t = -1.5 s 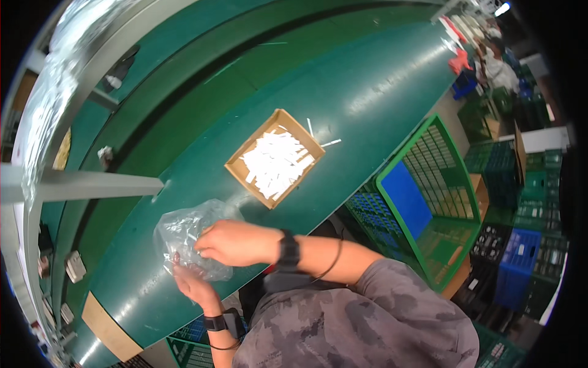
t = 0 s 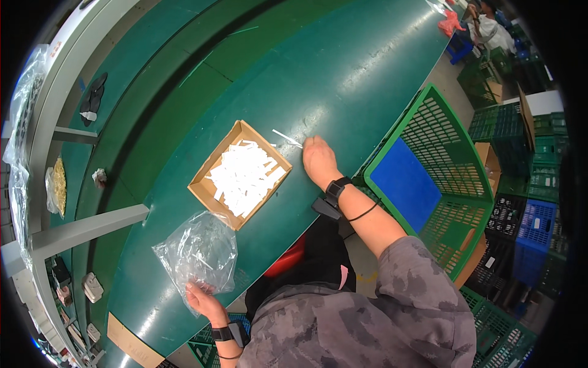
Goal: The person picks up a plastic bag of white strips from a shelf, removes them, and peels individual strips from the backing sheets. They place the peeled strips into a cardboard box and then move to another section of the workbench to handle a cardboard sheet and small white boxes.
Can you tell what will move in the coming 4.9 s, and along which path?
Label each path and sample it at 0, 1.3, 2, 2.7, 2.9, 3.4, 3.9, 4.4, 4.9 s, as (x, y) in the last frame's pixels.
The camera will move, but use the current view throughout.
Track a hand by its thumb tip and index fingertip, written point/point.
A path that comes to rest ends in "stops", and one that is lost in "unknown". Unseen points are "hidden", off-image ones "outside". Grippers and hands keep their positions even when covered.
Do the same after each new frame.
clear plastic bag: (198, 255) (189, 276) (189, 276) (189, 276) (189, 276) (189, 276) (189, 276) (189, 281) (184, 286)
cardboard box of white strips: (240, 175) (240, 175) (212, 203) stops
thin white strip: (286, 137) (285, 141) (282, 141) (277, 213) (274, 215) (292, 232) hidden hidden hidden
left hand: (187, 283)/(195, 278) (256, 252)/(236, 234) (231, 241)/(227, 242) (292, 281)/(290, 277) (267, 301)/(267, 302) (212, 277)/(212, 285) (208, 286)/(211, 291) (202, 301)/(200, 301) (191, 303)/(187, 302)
right hand: (308, 148)/(309, 148) (295, 150)/(296, 145) (286, 145)/(288, 140) (286, 235)/(288, 212) (290, 248)/(286, 210) (308, 229)/(301, 222) (307, 226)/(309, 224) (196, 279)/(193, 272) (212, 314)/(188, 265)

